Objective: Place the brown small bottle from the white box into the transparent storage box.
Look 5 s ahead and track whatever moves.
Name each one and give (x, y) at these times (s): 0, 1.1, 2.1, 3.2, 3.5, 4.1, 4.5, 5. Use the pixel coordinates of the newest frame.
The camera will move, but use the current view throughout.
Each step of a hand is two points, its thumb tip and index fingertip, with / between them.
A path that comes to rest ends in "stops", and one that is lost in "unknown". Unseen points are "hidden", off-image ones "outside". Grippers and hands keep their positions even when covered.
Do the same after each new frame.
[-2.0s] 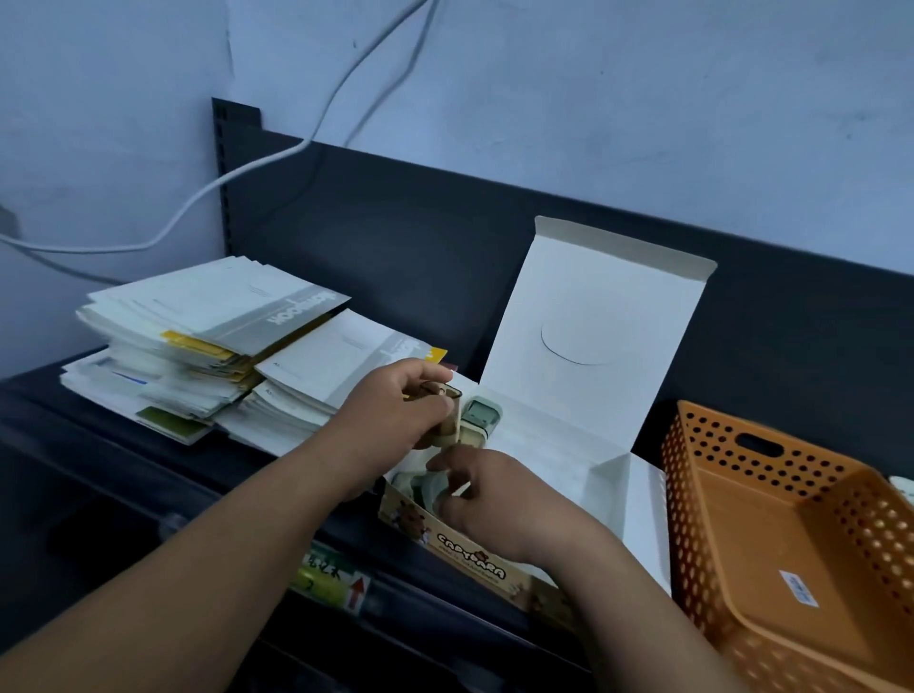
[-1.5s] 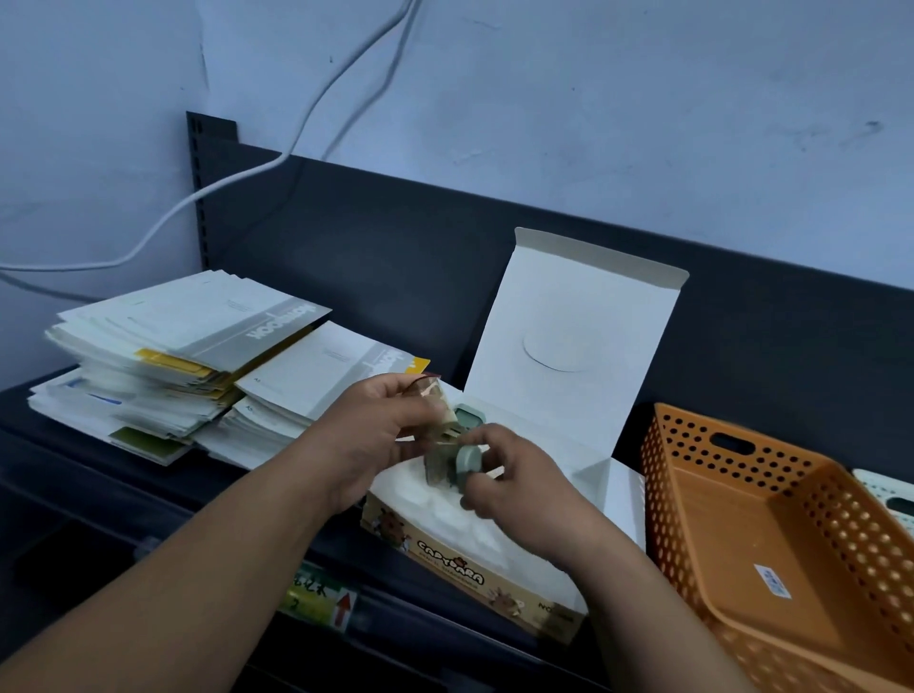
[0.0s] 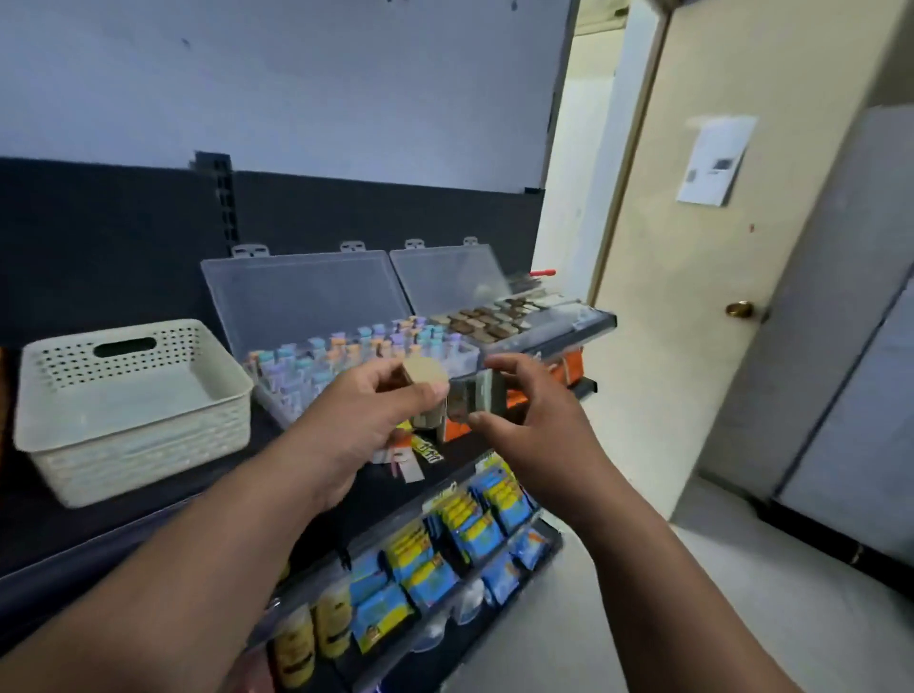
small tan-capped bottle: (424, 389) (552, 295) (552, 300) (562, 306) hidden hidden hidden hidden
small green-capped bottle: (477, 394) (584, 307) (559, 305) (574, 302) hidden hidden hidden hidden
left hand: (443, 385)/(445, 374) (557, 302)/(552, 285) (543, 312)/(529, 299) (494, 323)/(458, 288) (450, 368)/(389, 327) (150, 642)/outside outside unknown
right hand: (467, 412)/(476, 359) (580, 313)/(585, 290) (545, 322)/(530, 305) (502, 318)/(483, 286) (454, 362)/(422, 320) (199, 555)/(116, 471) outside outside

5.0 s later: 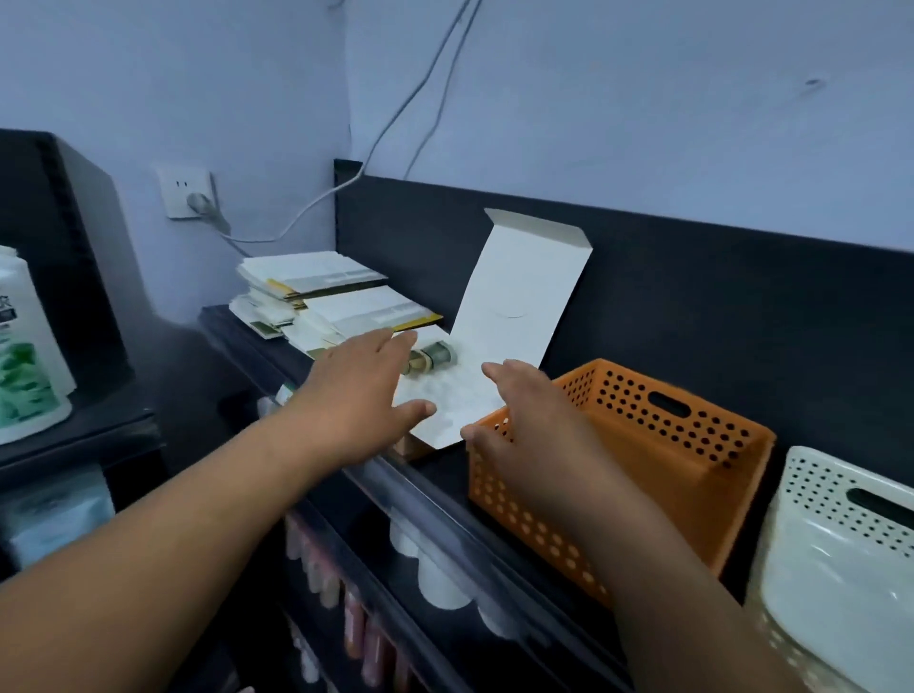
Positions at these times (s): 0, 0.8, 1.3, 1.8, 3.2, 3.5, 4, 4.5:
small tan-capped bottle: (417, 361) (401, 335) (391, 319) (383, 309) hidden hidden hidden hidden
small green-capped bottle: (438, 354) (438, 354) (441, 347) (442, 336) hidden hidden hidden hidden
left hand: (438, 395)/(417, 317) (410, 352)/(412, 354) (398, 336)/(400, 307) (390, 320)/(395, 293) unknown
right hand: (461, 418)/(482, 353) (416, 337)/(445, 308) (425, 350)/(440, 344) (428, 337)/(437, 336) unknown

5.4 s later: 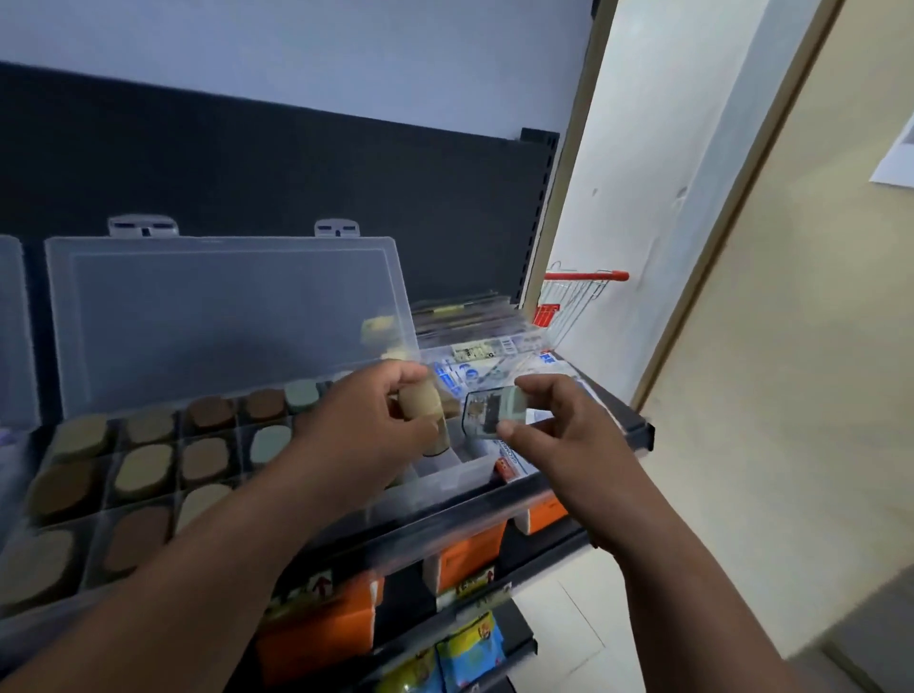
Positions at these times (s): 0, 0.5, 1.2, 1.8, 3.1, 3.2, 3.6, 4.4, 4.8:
small tan-capped bottle: (424, 414) (422, 434) (427, 454) (427, 454) (427, 454) (427, 454) (427, 454) (427, 454) hidden
small green-capped bottle: (494, 412) (474, 422) (466, 435) stops
left hand: (438, 421)/(443, 370) (444, 437)/(430, 382) (426, 436)/(417, 382) (400, 439)/(400, 426) (382, 373)/(380, 356) (386, 375)/(385, 368) (382, 382)/(387, 380) (235, 413)/(244, 394) (277, 490)/(300, 460)
right hand: (500, 417)/(514, 376) (465, 436)/(456, 395) (452, 431)/(439, 392) (416, 446)/(405, 440) (425, 362)/(420, 350) (421, 369)/(413, 358) (417, 373)/(407, 369) (327, 410)/(311, 381) (319, 465)/(293, 447)

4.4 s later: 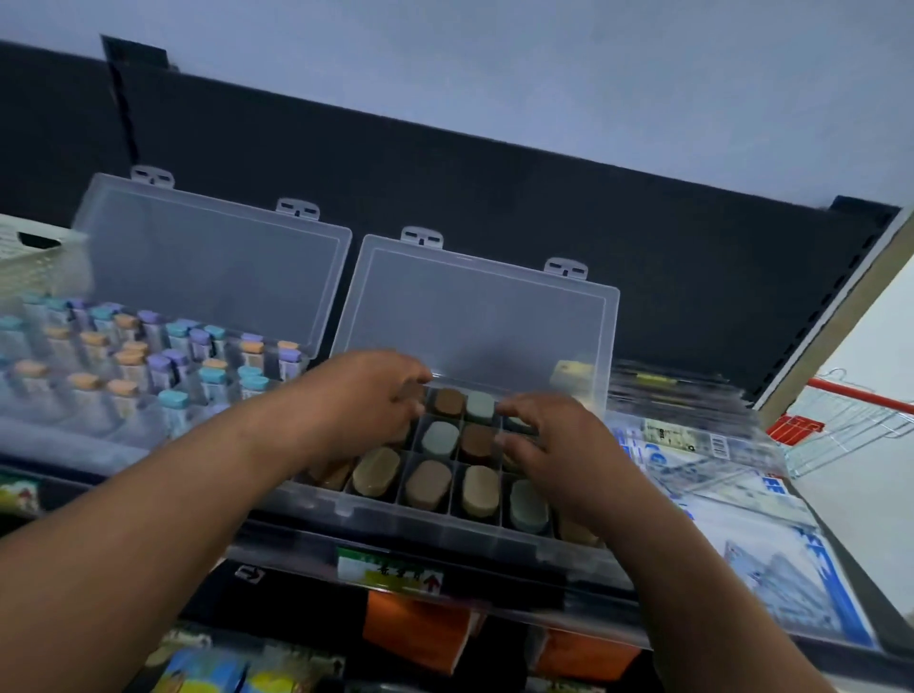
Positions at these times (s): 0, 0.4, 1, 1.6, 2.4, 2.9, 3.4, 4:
left hand: (424, 399)/(437, 387) (429, 478)/(456, 462) (427, 463)/(446, 439) (320, 417)/(342, 406) (339, 432)/(356, 408) (312, 398)/(327, 384) (311, 393)/(325, 376) (292, 392)/(312, 344)
right hand: (494, 429)/(491, 397) (469, 475)/(455, 448) (468, 458)/(455, 433) (360, 448)/(368, 424) (388, 417)/(386, 393) (383, 410)/(375, 401) (408, 398)/(393, 396) (362, 375)/(387, 343)

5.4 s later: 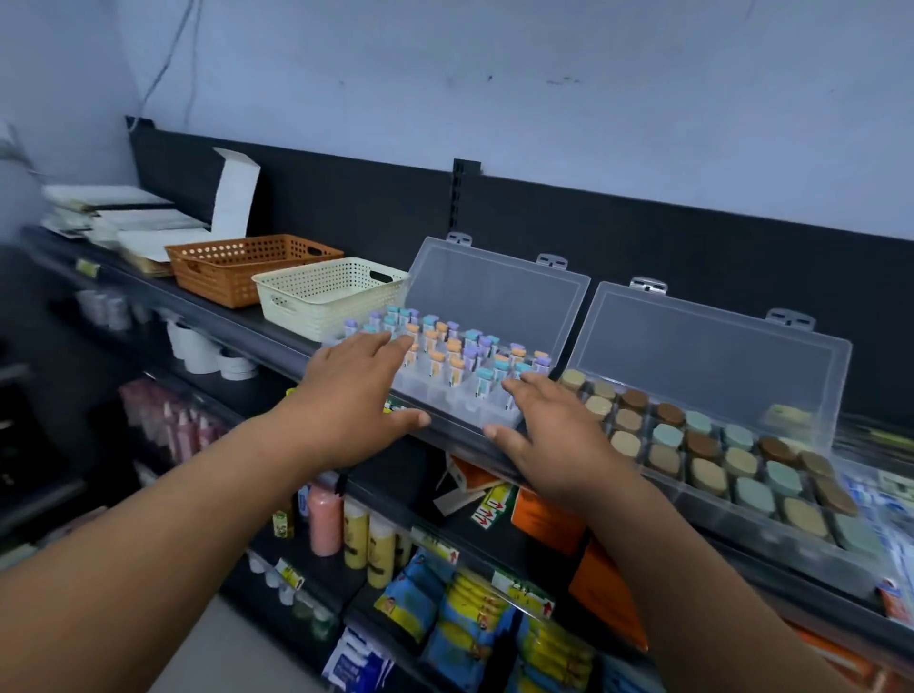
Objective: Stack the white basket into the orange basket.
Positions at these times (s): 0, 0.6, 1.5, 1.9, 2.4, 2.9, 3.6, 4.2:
white perforated basket: (331, 296) (331, 296) (327, 295) (323, 271) (260, 205) (243, 240) (250, 256) (254, 259)
left hand: (434, 407)/(414, 319) (263, 329)/(261, 269) (273, 296)/(281, 294) (277, 255)/(272, 254) (196, 197)/(199, 196) (180, 229)/(188, 232) (186, 248)/(199, 270) (170, 249)/(181, 237)
right hand: (485, 420)/(504, 367) (309, 342)/(332, 307) (312, 311)/(317, 311) (308, 270)/(305, 265) (232, 220)/(232, 213) (212, 248)/(215, 251) (204, 254)/(217, 277) (196, 261)/(222, 248)

